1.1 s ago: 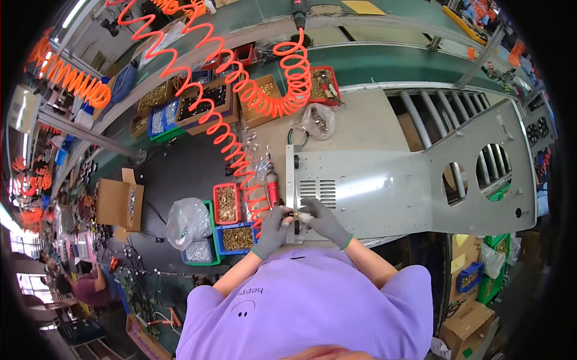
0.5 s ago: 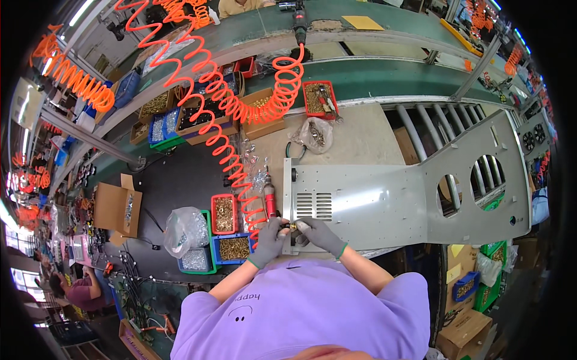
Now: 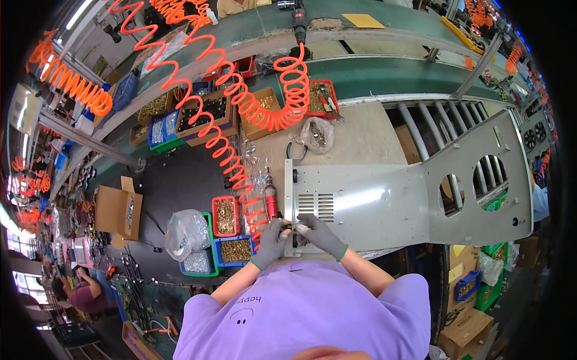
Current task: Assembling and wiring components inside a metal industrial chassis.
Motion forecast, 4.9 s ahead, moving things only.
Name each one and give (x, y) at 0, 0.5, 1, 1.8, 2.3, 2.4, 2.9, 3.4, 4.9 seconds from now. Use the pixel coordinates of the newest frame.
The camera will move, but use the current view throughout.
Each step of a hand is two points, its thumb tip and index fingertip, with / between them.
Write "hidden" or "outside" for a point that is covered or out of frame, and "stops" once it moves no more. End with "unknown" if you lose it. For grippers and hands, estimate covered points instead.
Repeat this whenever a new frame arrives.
small brass fitting: (291, 227) (293, 228) (291, 229) (295, 228) (295, 227) (296, 224) (294, 219) (271, 198) hidden
left hand: (289, 230)/(287, 224) (291, 230)/(288, 225) (290, 232)/(289, 227) (288, 228)/(291, 226) (284, 225)/(287, 231) (285, 221)/(289, 225) (282, 219)/(285, 224) (265, 198)/(268, 200) (277, 191)/(280, 196)
right hand: (299, 227)/(296, 223) (299, 228)/(295, 227) (299, 229)/(295, 227) (298, 230)/(298, 226) (296, 229)/(298, 221) (298, 227)/(300, 219) (298, 222)/(299, 213) (306, 209)/(303, 207) (296, 194)/(299, 192)

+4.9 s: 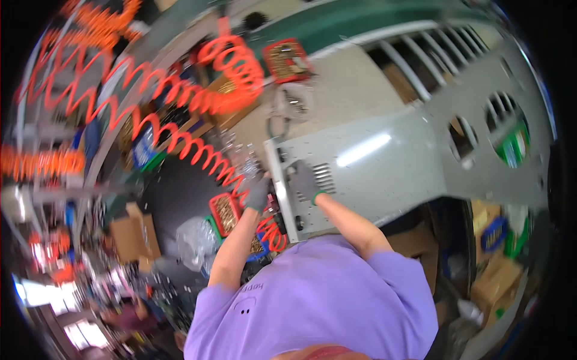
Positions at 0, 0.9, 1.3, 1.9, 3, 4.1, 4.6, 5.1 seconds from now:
copper coil with white wires: (203, 331) (203, 331) (203, 331) (203, 331) (203, 331) (197, 330) (192, 353) (154, 309)
left hand: (270, 172)/(275, 176) (293, 160)/(294, 161) (289, 167)/(293, 168) (294, 157)/(295, 159) (220, 275)/(218, 273) (211, 325)/(211, 328) (189, 357)/(187, 351) (155, 310)/(154, 303)
right hand: (291, 169)/(294, 166) (303, 159)/(305, 161) (299, 170)/(302, 168) (299, 163)/(300, 157) (347, 164)/(337, 151) (297, 194)/(294, 184) (245, 188)/(244, 182) (252, 147)/(256, 138)

